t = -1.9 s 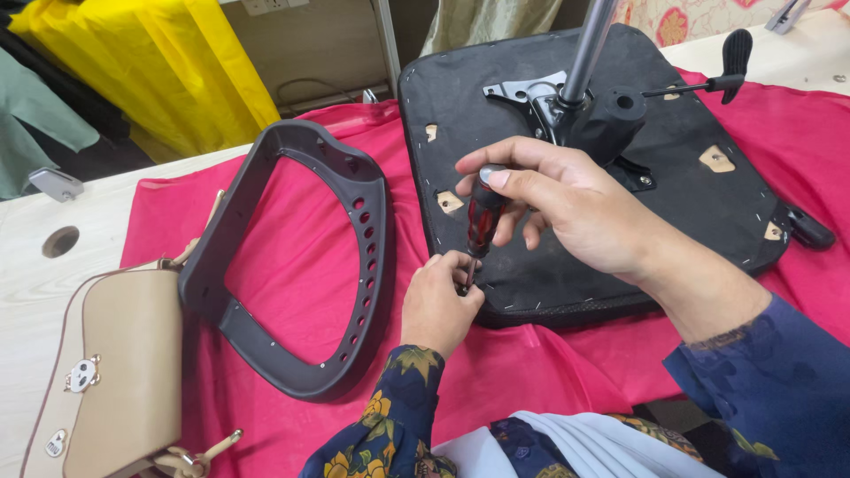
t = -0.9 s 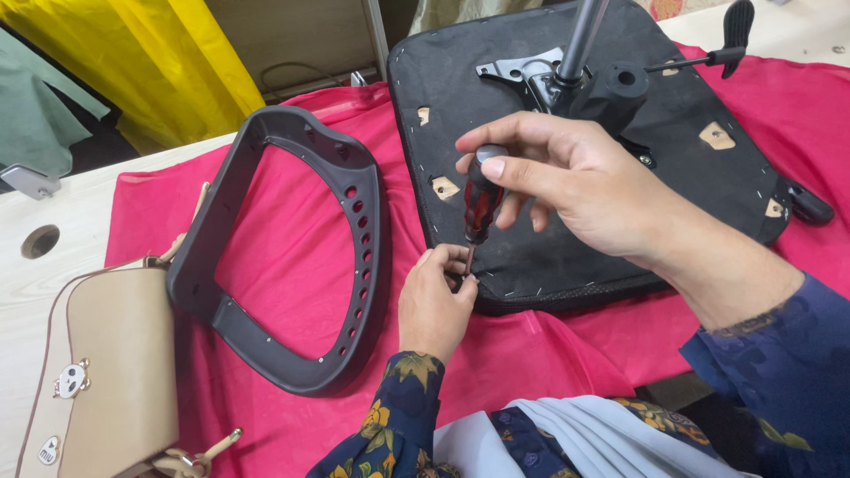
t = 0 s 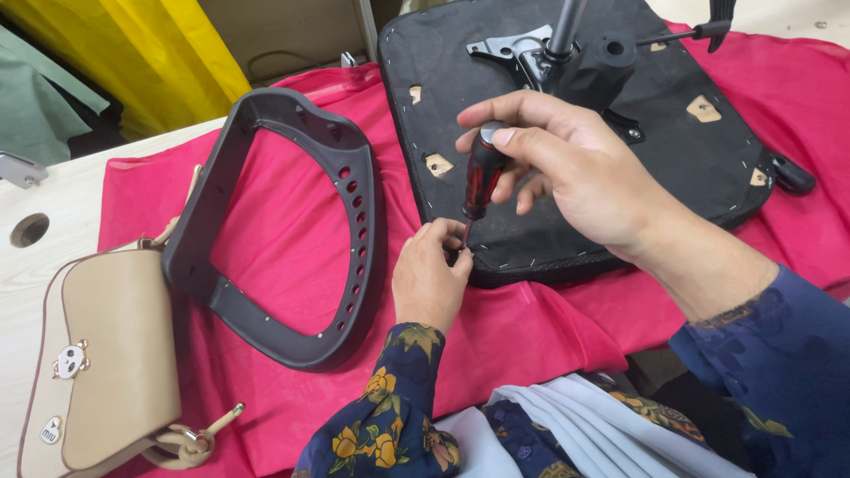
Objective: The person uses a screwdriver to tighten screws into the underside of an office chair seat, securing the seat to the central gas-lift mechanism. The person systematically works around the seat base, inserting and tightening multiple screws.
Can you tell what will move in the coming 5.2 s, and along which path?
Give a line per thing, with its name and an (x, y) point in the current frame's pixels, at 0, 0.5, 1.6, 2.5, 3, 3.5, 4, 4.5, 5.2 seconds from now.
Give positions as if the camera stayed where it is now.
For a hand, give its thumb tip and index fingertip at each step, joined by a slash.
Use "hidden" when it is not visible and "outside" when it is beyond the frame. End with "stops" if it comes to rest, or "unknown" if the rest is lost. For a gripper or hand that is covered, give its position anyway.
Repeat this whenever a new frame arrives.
red and black screwdriver: (482, 181) (499, 192) (534, 199) (687, 167) (675, 187) (594, 214) (568, 223) (542, 146) (502, 111)
silver screw: hidden hidden hidden (572, 197) (572, 188) (443, 160) (416, 161) (420, 156) (440, 157)
left hand: (467, 253)/(461, 235) (468, 253)/(460, 231) (526, 238)/(505, 212) (587, 201)/(581, 191) (574, 170)/(566, 172) (447, 161)/(435, 143) (421, 164)/(410, 155) (423, 158)/(419, 146) (442, 161)/(440, 152)
right hand: (500, 135)/(467, 125) (496, 148)/(525, 133) (531, 184)/(528, 175) (707, 179)/(699, 152) (695, 194)/(686, 169) (596, 211)/(597, 196) (566, 221)/(562, 200) (544, 165)/(543, 133) (499, 110)/(507, 79)

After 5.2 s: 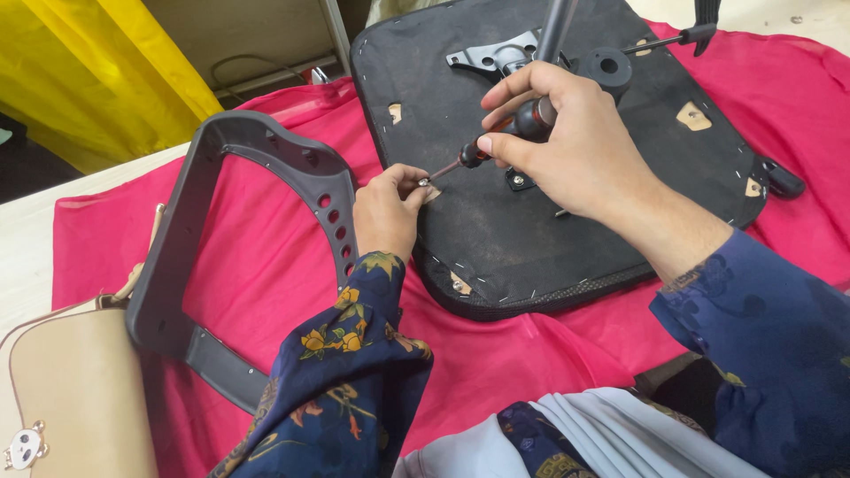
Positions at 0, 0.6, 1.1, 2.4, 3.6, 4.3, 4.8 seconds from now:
red and black screwdriver: (489, 143) (467, 127) (433, 108) (410, 116) (417, 106) (409, 102) (399, 104)
right hand: (485, 142)/(492, 110) (463, 121)/(469, 92) (409, 78)/(429, 47) (392, 53)/(364, 14) (412, 52)/(387, 24) (406, 41)/(376, 5) (391, 51)/(368, 36)

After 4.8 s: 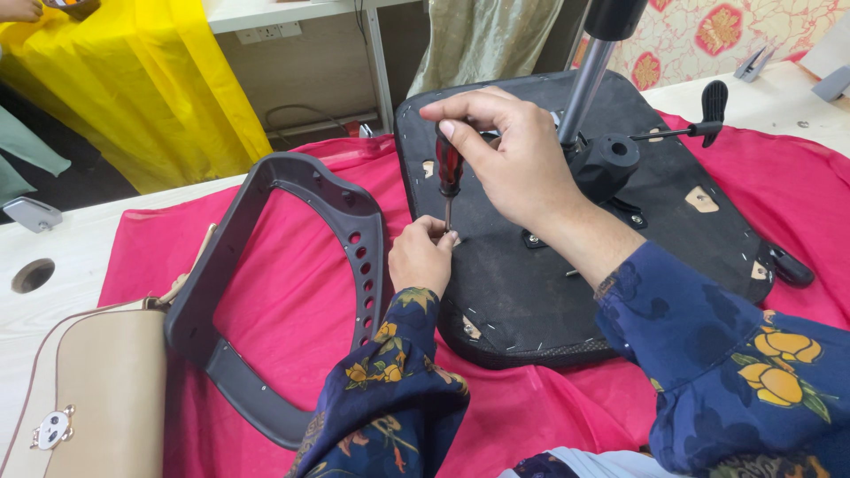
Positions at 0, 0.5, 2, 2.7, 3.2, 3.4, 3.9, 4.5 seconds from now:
right hand: (449, 125)/(430, 111) (453, 127)/(438, 113) (445, 121)/(466, 111) (430, 123)/(449, 114) (468, 107)/(444, 98) (449, 118)/(452, 110) (463, 110)/(446, 105) (459, 109)/(447, 108)

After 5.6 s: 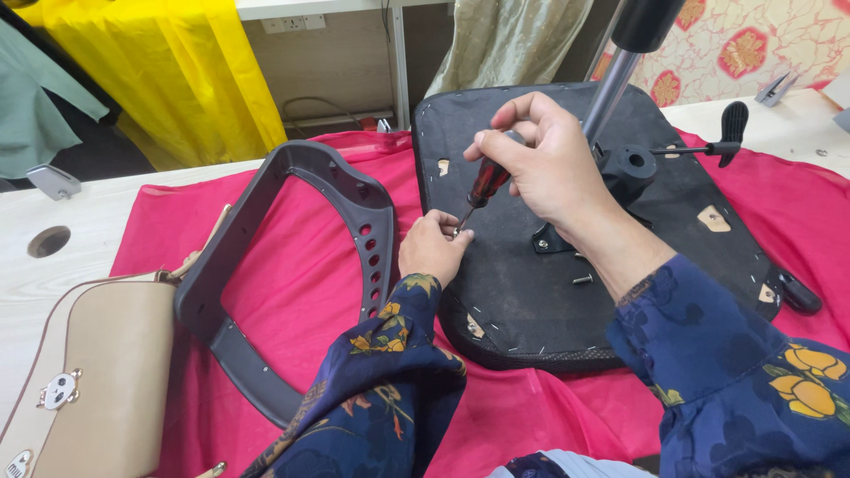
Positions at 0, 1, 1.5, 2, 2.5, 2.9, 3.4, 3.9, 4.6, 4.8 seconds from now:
red and black screwdriver: (487, 179) (489, 166) (487, 175) (477, 173) (476, 162) (480, 172) (484, 178) (475, 167) (476, 169) (482, 172)
left hand: (470, 235)/(454, 226) (468, 235)/(446, 234) (465, 235)/(464, 228) (459, 234)/(451, 230) (468, 235)/(447, 228) (456, 236)/(460, 228) (463, 236)/(455, 231) (465, 231)/(446, 229) (469, 241)/(452, 217) (487, 256)/(450, 217)
right hand: (484, 135)/(495, 128) (515, 116)/(490, 114) (486, 117)/(495, 114) (477, 126)/(492, 125) (492, 110)/(474, 105) (488, 108)/(484, 116) (480, 123)/(498, 125) (481, 119)/(499, 112) (473, 119)/(490, 114) (477, 118)/(488, 120)

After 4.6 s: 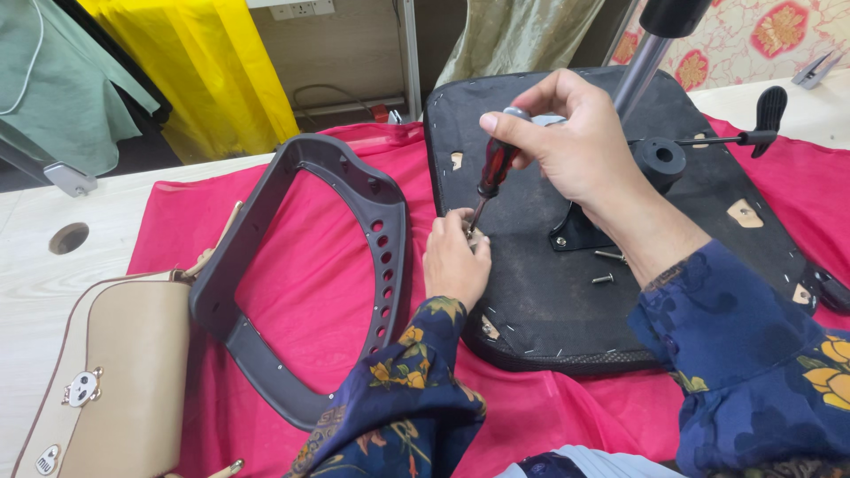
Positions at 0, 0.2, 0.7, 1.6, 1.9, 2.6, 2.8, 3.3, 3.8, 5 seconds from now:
left hand: (486, 239)/(469, 214) (505, 254)/(467, 214) (496, 263)/(460, 224) (495, 262)/(462, 226) (492, 260)/(454, 223) (493, 260)/(458, 226) (493, 258)/(465, 223) (491, 258)/(463, 219) stops
right hand: (493, 114)/(511, 108) (497, 113)/(509, 115) (486, 129)/(517, 116) (516, 109)/(512, 116) (507, 117)/(497, 102) (503, 120)/(498, 110) (493, 126)/(513, 120) (497, 108)/(485, 100) (496, 110)/(494, 120) (500, 115)/(526, 109)

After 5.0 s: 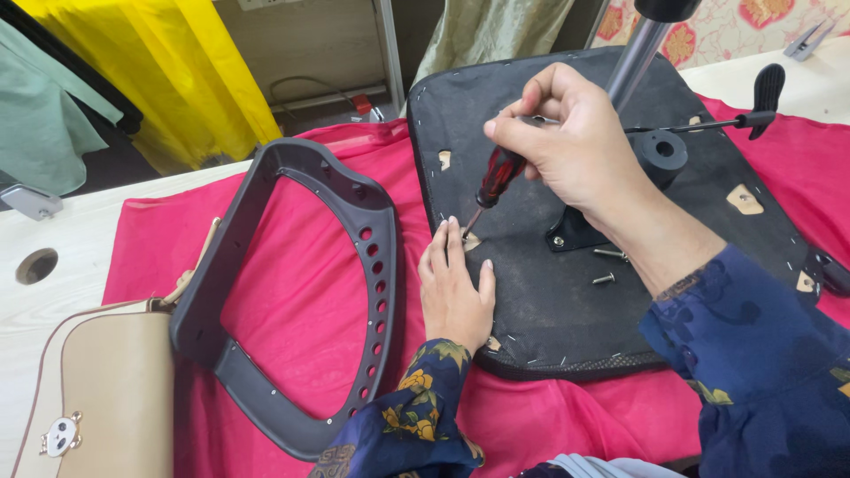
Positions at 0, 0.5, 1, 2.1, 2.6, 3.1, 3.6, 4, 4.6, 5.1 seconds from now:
red and black screwdriver: (497, 177) (487, 161) (493, 166) (497, 182) (494, 180) (484, 169) (493, 178) (492, 181) (486, 185) (481, 177)
left hand: (487, 265)/(451, 221) (487, 265)/(459, 226) (486, 266)/(458, 229) (484, 268)/(455, 231) stops
right hand: (491, 118)/(520, 109) (494, 109)/(483, 102) (510, 106)/(485, 99) (491, 122)/(501, 118) (490, 131)/(518, 129) (502, 116)/(486, 105) (498, 110)/(488, 126) (489, 134)/(520, 126) (485, 141)/(509, 132) (505, 125)/(480, 111)

